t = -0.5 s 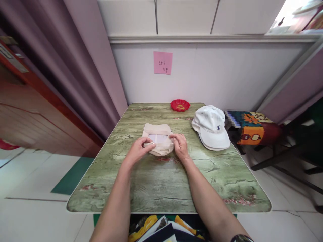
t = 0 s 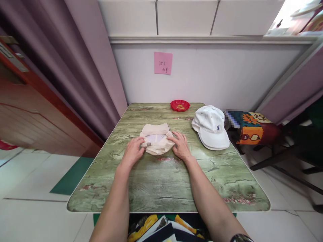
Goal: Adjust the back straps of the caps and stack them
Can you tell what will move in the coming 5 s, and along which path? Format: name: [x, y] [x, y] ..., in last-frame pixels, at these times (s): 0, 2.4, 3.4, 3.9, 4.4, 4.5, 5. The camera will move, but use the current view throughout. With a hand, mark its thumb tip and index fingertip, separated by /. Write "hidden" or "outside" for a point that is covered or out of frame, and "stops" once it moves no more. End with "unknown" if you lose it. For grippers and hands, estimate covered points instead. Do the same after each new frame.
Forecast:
beige baseball cap: [156, 139] [162, 136] [205, 91] [213, 119] [212, 121] stops
left hand: [144, 147]/[148, 144] [148, 114]/[165, 116] [163, 129]/[169, 132] [164, 145]/[165, 146] stops
right hand: [175, 146]/[168, 139] [180, 120]/[172, 118] [225, 104]/[223, 102] [226, 129]/[227, 131] [226, 133]/[229, 135] [226, 131]/[234, 131] [201, 132]/[228, 125]

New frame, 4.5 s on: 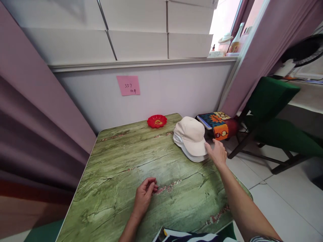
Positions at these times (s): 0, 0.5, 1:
right hand: [206, 142]/[212, 139] [186, 149]/[206, 137] [188, 151]/[204, 140]

